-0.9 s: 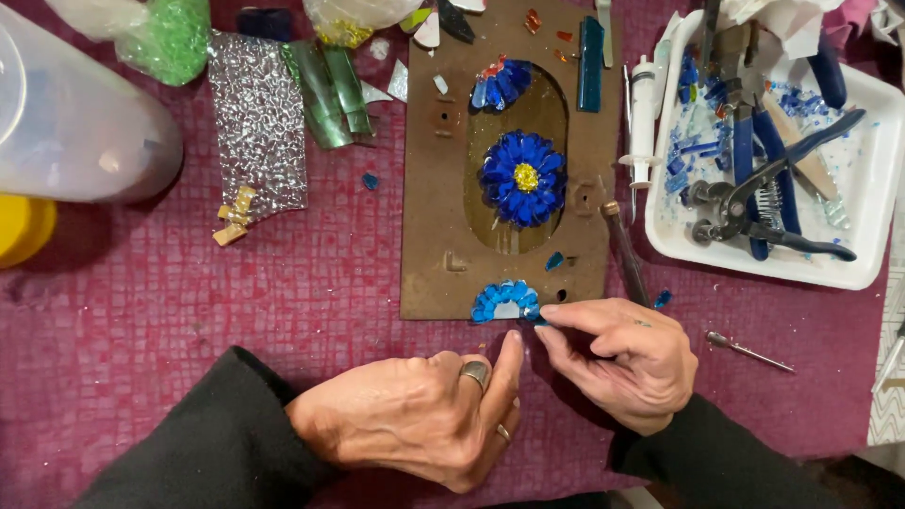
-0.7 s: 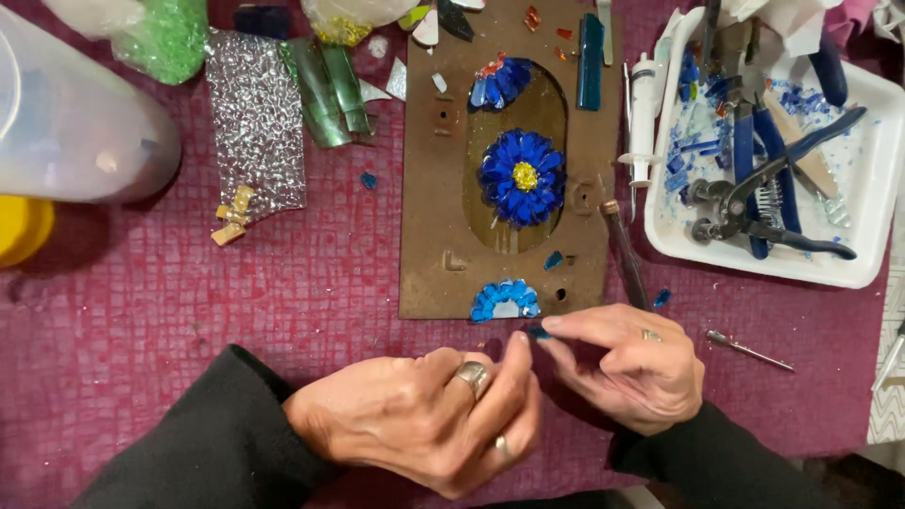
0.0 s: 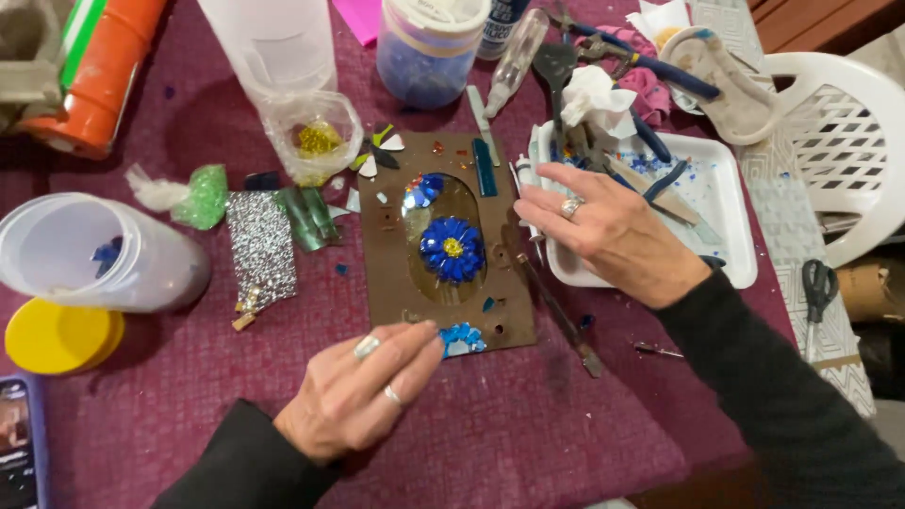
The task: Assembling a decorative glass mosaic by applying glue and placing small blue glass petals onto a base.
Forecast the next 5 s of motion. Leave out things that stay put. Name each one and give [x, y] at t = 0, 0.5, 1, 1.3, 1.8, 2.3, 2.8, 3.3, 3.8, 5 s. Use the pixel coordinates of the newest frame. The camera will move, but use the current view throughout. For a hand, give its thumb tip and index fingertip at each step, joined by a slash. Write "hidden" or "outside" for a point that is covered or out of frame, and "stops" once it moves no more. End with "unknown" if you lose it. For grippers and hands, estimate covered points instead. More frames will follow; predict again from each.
white glue syringe: [527, 181] [529, 181] [558, 308] [493, 404] [499, 403] [499, 400] [501, 404] [528, 424] hidden [523, 193]
small teal-blue glass petal: [451, 324] [415, 288] [411, 287] [413, 287] [416, 289] [415, 289] [416, 291] [425, 293] [437, 318] [483, 363]
left hand: [414, 364]/[432, 339] [405, 305]/[404, 295] [403, 304]/[402, 292] [404, 302]/[400, 289] [401, 305]/[401, 292] [403, 307]/[402, 293] [403, 308]/[403, 294] [407, 308]/[411, 291] [426, 337]/[427, 325] [441, 453]/[444, 433]
right hand: [567, 218]/[527, 197] [540, 228]/[509, 212] [526, 422]/[532, 400] [490, 498]/[480, 492] [532, 482]/[532, 462] [544, 467]/[529, 459] [550, 465]/[541, 463] [530, 483]/[541, 470] [532, 243]/[526, 228] [501, 379]/[493, 367]

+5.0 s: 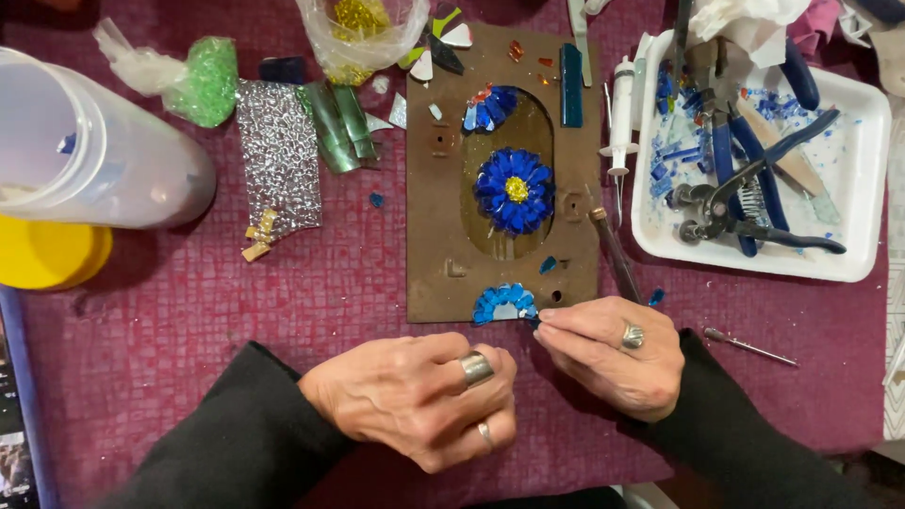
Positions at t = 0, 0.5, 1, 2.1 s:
left hand: [480, 418]/[487, 398] [476, 399]/[482, 374] [476, 395]/[477, 367] [480, 384]/[482, 358]

